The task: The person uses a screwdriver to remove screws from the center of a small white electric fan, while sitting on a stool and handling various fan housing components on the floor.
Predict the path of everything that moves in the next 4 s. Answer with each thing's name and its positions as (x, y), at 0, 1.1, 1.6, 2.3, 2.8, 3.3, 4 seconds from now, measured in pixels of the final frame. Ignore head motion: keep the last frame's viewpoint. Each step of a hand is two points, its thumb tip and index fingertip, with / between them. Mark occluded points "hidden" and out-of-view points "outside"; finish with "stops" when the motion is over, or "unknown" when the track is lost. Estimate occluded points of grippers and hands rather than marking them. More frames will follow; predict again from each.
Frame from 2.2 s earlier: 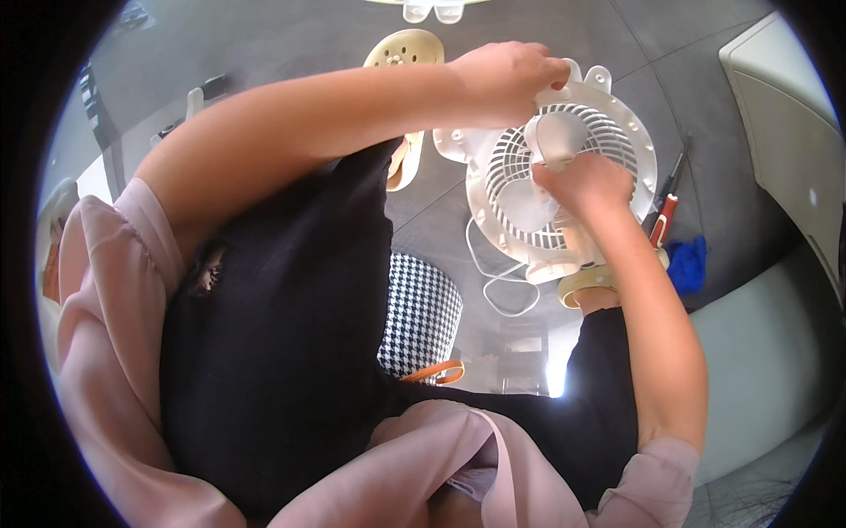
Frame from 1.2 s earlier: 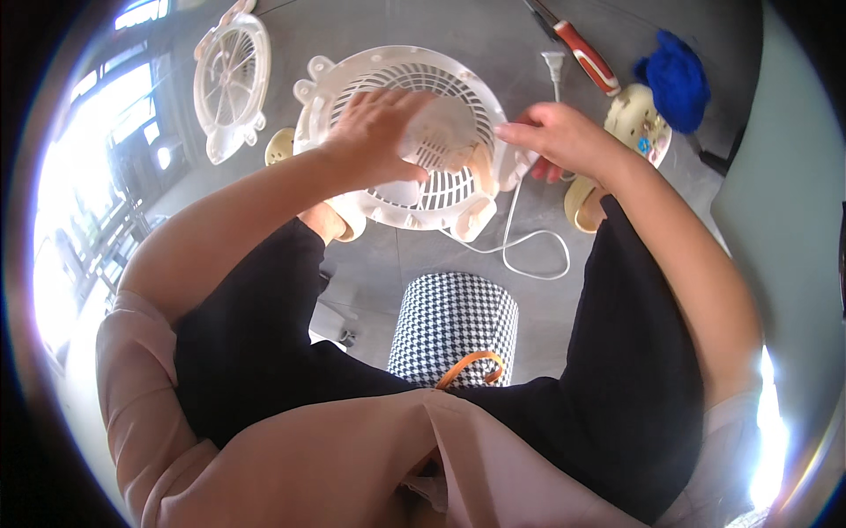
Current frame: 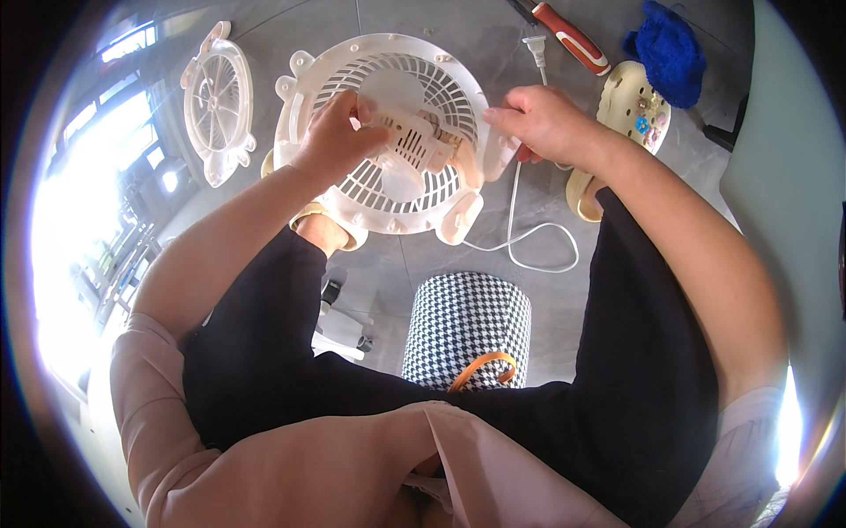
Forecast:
white fan rear housing with grille: (386, 135) (383, 134) (383, 132) (382, 140) (370, 133) (369, 139) (364, 138)
fan blade and motor assembly: (397, 137) (386, 148) (379, 140) (386, 149) (362, 149) (362, 152) (353, 155)
left hand: (378, 133)/(357, 121) (360, 157)/(382, 115) (360, 154)/(375, 105) (361, 163)/(371, 120) (333, 165)/(343, 135) (331, 175)/(352, 135) (330, 176)/(343, 143)
right hand: (484, 117)/(502, 132) (484, 119)/(508, 136) (483, 124)/(501, 138) (477, 132)/(500, 139) (462, 139)/(481, 142) (461, 143)/(485, 145) (456, 145)/(478, 146)

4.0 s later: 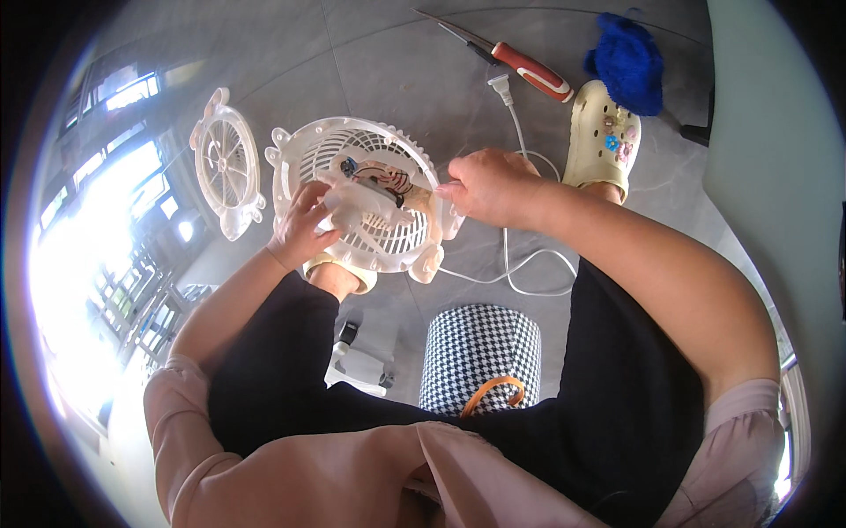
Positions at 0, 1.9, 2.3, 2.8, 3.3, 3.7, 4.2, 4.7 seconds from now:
white fan rear housing with grille: (360, 194) (413, 136) (369, 146) (369, 147) (368, 148) (367, 148) (363, 150) (369, 147)
fan blade and motor assembly: (354, 207) (389, 144) (404, 120) (418, 114) (400, 120) (417, 113) (422, 108) (422, 121)
left hand: (336, 227)/(343, 197) (377, 158)/(384, 113) (320, 165)/(294, 141) (315, 166)/(301, 128) stops
right hand: (441, 192)/(462, 190) (496, 142)/(534, 137) (393, 164)/(443, 127) (418, 144)/(444, 109) (391, 160)/(433, 112) (421, 141)/(432, 113) (433, 136)/(435, 112) (433, 143)/(437, 111)

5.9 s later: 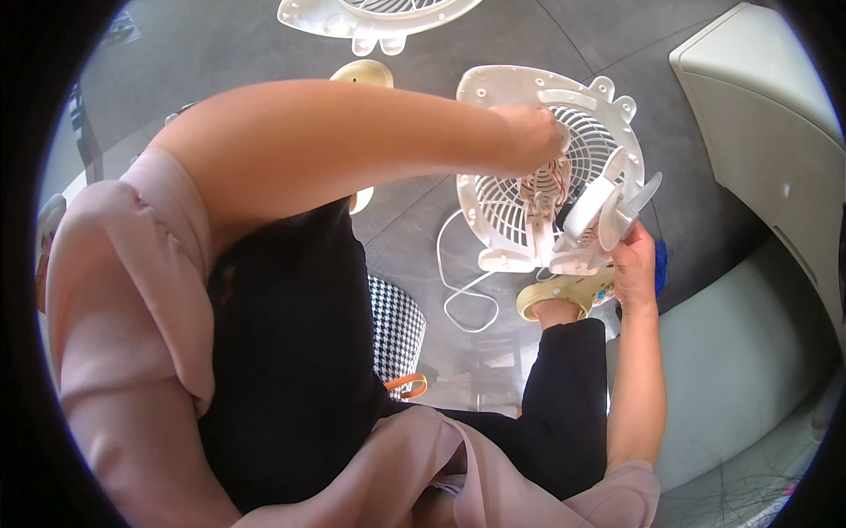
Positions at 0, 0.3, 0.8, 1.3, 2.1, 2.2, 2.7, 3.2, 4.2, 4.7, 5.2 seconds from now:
fan blade and motor assembly: (608, 211) (608, 214) (603, 216) (601, 214) (562, 178) (562, 177) (553, 171) (552, 168) (549, 170) (547, 168) (552, 174)
left hand: (529, 157)/(536, 153) (534, 149)/(540, 148) (554, 153)/(558, 145) (536, 154)/(557, 158) (482, 152)/(505, 148) (498, 143)/(523, 139) (502, 112)/(548, 75) (504, 111)/(545, 69) (509, 108)/(547, 67) (501, 108)/(542, 68) (504, 113)/(538, 68)
right hand: (600, 230)/(602, 209) (602, 234)/(603, 209) (599, 236)/(599, 210) (598, 233)/(598, 209) (550, 202)/(560, 192) (549, 201)/(561, 192) (545, 195)/(563, 189) (546, 192)/(563, 184) (550, 193)/(568, 184) (549, 193)/(563, 181) (553, 197)/(566, 187)

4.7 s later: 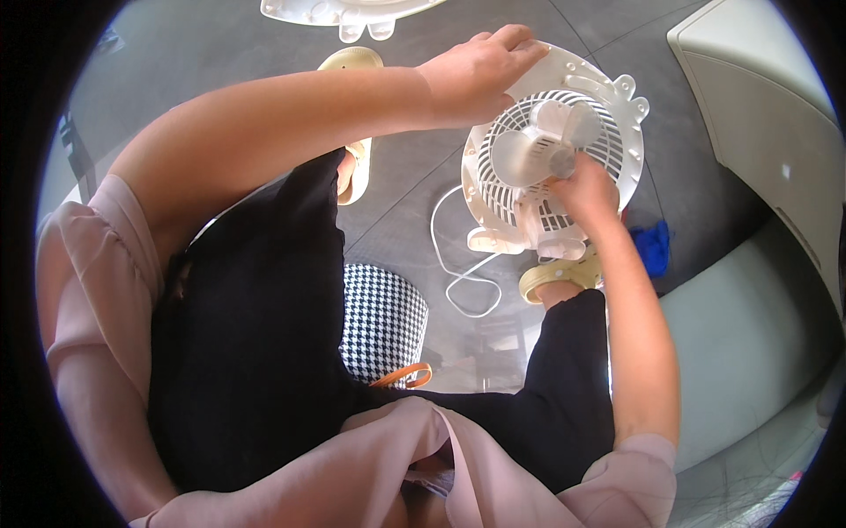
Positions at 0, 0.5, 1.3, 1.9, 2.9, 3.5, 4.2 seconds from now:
white fan rear housing with grille: (553, 149) (556, 151) (557, 149) (549, 149) (541, 145) stops
fan blade and motor assembly: (550, 153) (555, 159) (554, 154) (553, 154) (516, 126) stops
left hand: (502, 92)/(545, 51) (505, 98)/(542, 52) (514, 88)/(556, 49) (526, 99)/(577, 64) (492, 138)/(527, 100) (477, 134)/(518, 96) (498, 137)/(518, 97)
right hand: (552, 178)/(566, 165) (556, 183)/(569, 171) (553, 183)/(567, 170) (578, 185)/(594, 164) (576, 203)/(572, 210) (576, 203)/(570, 203) (564, 203)/(558, 199)

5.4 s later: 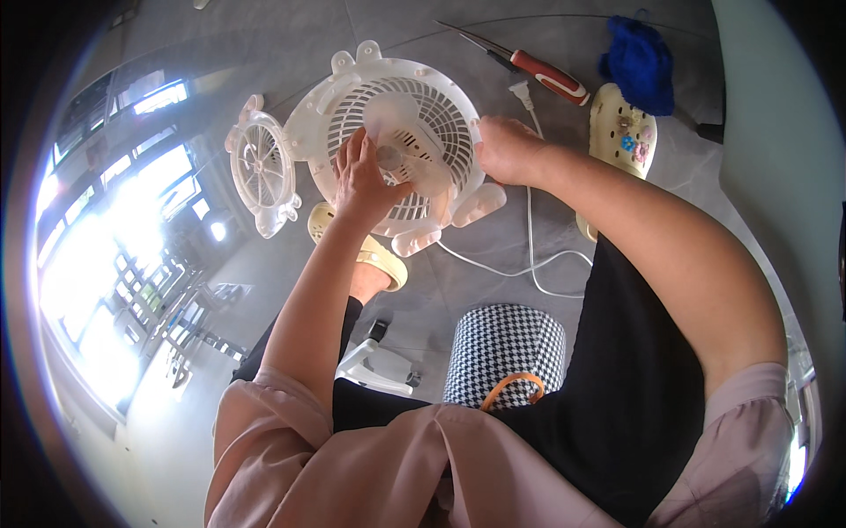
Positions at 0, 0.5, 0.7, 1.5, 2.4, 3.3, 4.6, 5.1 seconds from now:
fan blade and motor assembly: (398, 153) (390, 154) (394, 151) (396, 150) (410, 144) (431, 139) stops
left hand: (403, 182)/(375, 129) (390, 181)/(368, 125) (391, 181)/(372, 123) (403, 185)/(394, 170) (403, 159)/(409, 154) (414, 157)/(416, 154) (408, 150)/(411, 146) (409, 155)/(409, 148)
right hand: (475, 148)/(480, 146) (467, 161)/(466, 155) (472, 157)/(473, 153) (474, 147)/(481, 141) (439, 141)/(438, 141) (449, 135)/(450, 133) (445, 128)/(441, 118) (482, 78)/(496, 77)

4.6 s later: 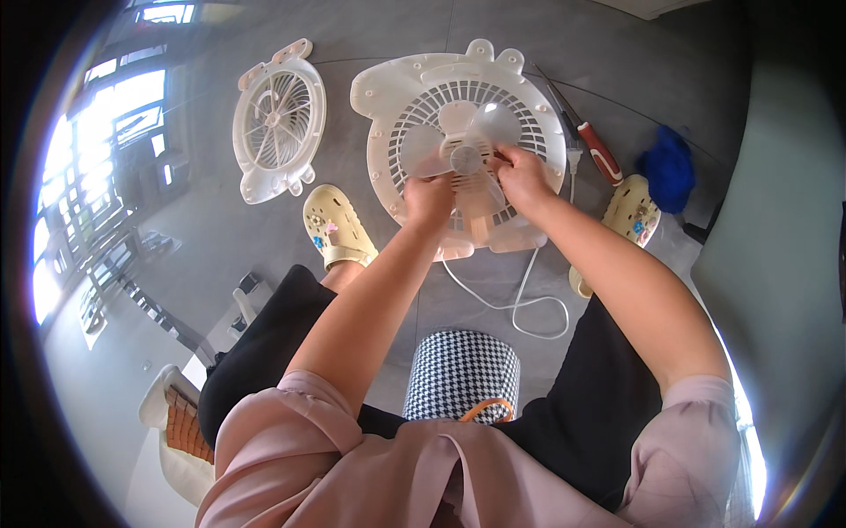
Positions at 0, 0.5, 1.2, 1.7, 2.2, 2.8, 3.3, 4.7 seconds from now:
fan blade and motor assembly: (465, 157) (465, 160) (466, 159) (462, 158) (463, 158) (466, 156) (485, 150) (479, 155)
red-handled screwdriver: (588, 135) (588, 135) (629, 142) (590, 215) (570, 208) (524, 208) (529, 188) (547, 199)
left hand: (451, 166)/(450, 163) (448, 171)/(444, 162) (450, 168)/(444, 158) (452, 167)/(447, 155) (452, 166)/(456, 153) (453, 166)/(452, 153) stops
right hand: (490, 159)/(486, 147) (561, 138)/(568, 140) (631, 182)/(638, 175) (620, 245)/(626, 224) (600, 237)/(610, 226) (541, 250)/(539, 235) (542, 186)/(548, 188) (566, 218)/(579, 188)

